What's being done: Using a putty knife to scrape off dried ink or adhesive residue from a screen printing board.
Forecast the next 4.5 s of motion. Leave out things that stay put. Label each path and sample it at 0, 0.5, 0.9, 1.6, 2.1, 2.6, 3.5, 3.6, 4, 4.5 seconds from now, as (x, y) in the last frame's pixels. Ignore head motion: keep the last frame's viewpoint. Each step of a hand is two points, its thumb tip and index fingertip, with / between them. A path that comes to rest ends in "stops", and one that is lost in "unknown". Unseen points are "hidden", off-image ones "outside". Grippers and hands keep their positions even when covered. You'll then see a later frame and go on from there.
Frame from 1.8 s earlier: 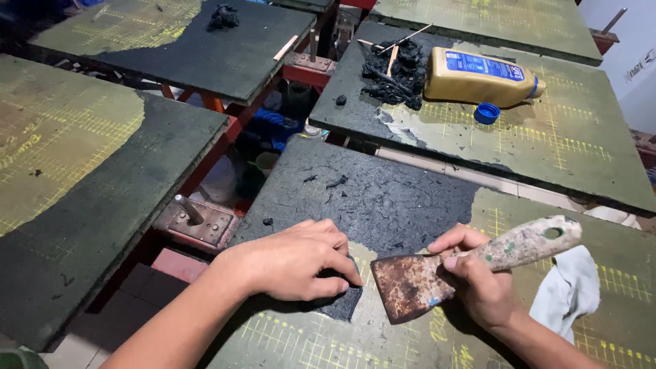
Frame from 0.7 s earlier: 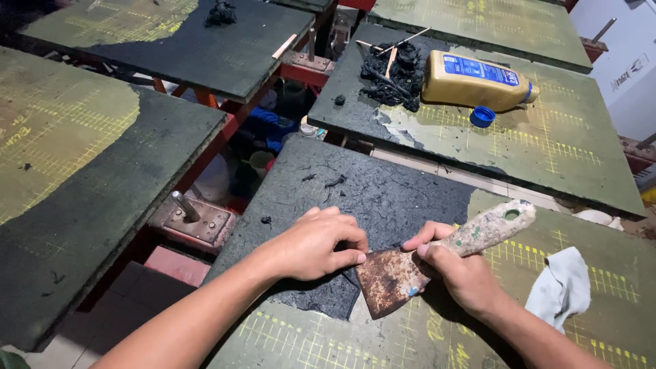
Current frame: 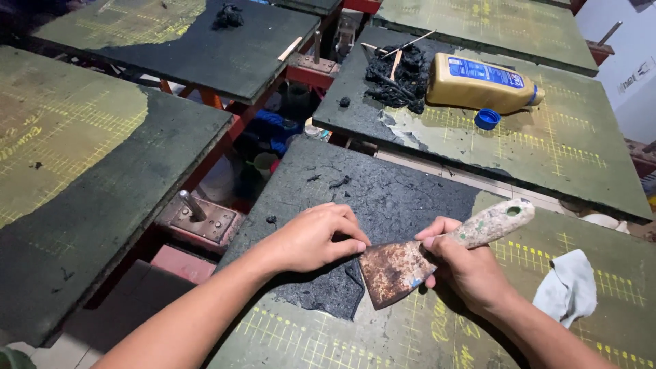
rusty putty knife with paint-stained handle: (441, 249) (438, 248) (442, 242) (408, 188) (387, 180) (381, 172) (386, 175) (384, 177) (385, 178) (382, 173)
left hand: (364, 248)/(367, 246) (364, 251)/(362, 251) (364, 245)/(362, 250) (340, 251)/(341, 240) (353, 221)/(354, 222) (349, 221)/(347, 224) (351, 222)/(350, 226) (351, 222)/(348, 227) (350, 224)/(345, 231) (346, 217)/(341, 222)
right hand: (424, 240)/(421, 243) (421, 238)/(418, 244) (440, 220)/(423, 238) (420, 134)/(405, 137) (388, 126)/(374, 127) (379, 126)/(365, 119) (390, 124)/(372, 125) (388, 125)/(370, 128) (389, 127)/(371, 129) (391, 122)/(373, 122)

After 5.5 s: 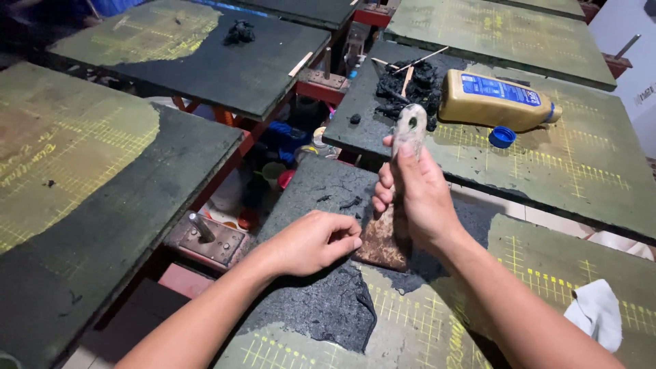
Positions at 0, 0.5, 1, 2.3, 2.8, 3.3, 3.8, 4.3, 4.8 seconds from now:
right hand: (405, 144)/(384, 142) (394, 153)/(377, 150) (392, 157)/(373, 151) (404, 147)/(386, 150) (405, 151)/(390, 153) (402, 149)/(394, 149) (386, 155)/(379, 154) (391, 154)/(382, 154) (406, 143)/(389, 145)

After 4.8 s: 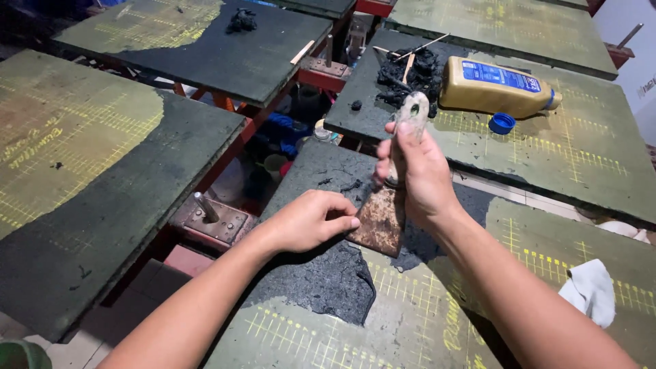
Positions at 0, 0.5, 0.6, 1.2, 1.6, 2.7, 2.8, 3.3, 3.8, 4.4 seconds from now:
left hand: (356, 222)/(353, 228) (357, 228)/(349, 232) (355, 229)/(348, 234) (355, 225)/(351, 235) (356, 228)/(351, 237) (356, 226)/(349, 235) (358, 230)/(349, 238) (356, 231)/(348, 241) (360, 230)/(352, 236) (357, 233)/(350, 242)

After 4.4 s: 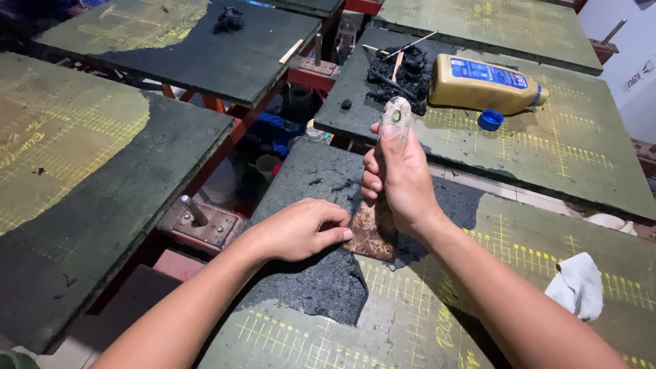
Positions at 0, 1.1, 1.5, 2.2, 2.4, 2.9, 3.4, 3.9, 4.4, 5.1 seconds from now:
left hand: (347, 232)/(340, 242) (342, 228)/(335, 238) (347, 218)/(343, 229) (340, 225)/(333, 235) (339, 227)/(332, 237) (345, 218)/(342, 226) (344, 226)/(339, 233) (343, 227)/(336, 236) (343, 223)/(334, 232) (339, 226)/(331, 235)
right hand: (389, 124)/(373, 130) (386, 124)/(370, 124) (417, 111)/(394, 116) (384, 126)/(371, 124) (380, 127)/(368, 123) (401, 119)/(386, 123) (384, 121)/(373, 124) (387, 123)/(374, 124) (392, 121)/(379, 120) (378, 129)/(367, 124)

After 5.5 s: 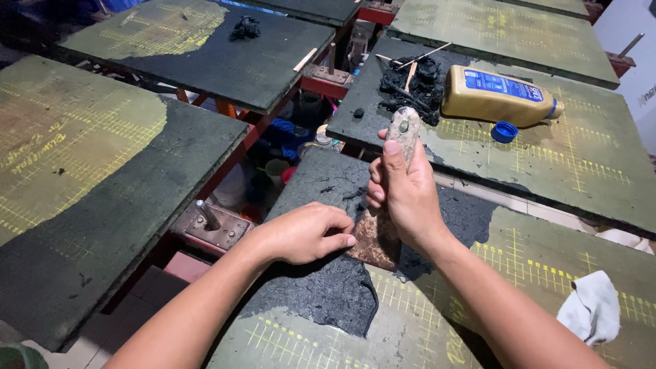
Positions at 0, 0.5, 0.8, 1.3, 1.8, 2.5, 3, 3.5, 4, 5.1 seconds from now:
left hand: (350, 239)/(340, 246) (358, 232)/(350, 240) (357, 238)/(344, 245) (355, 236)/(348, 245) (353, 231)/(351, 233) (359, 230)/(363, 227) (358, 229)/(364, 225) (359, 237)/(361, 239) (356, 235)/(350, 245) (357, 236)/(360, 236)
right hand: (392, 142)/(380, 136) (416, 130)/(398, 135) (405, 137)/(392, 140) (402, 133)/(388, 137) (390, 136)/(378, 145) (417, 118)/(408, 132) (409, 122)/(403, 134) (407, 124)/(408, 131) (404, 124)/(400, 131) (412, 118)/(406, 129)

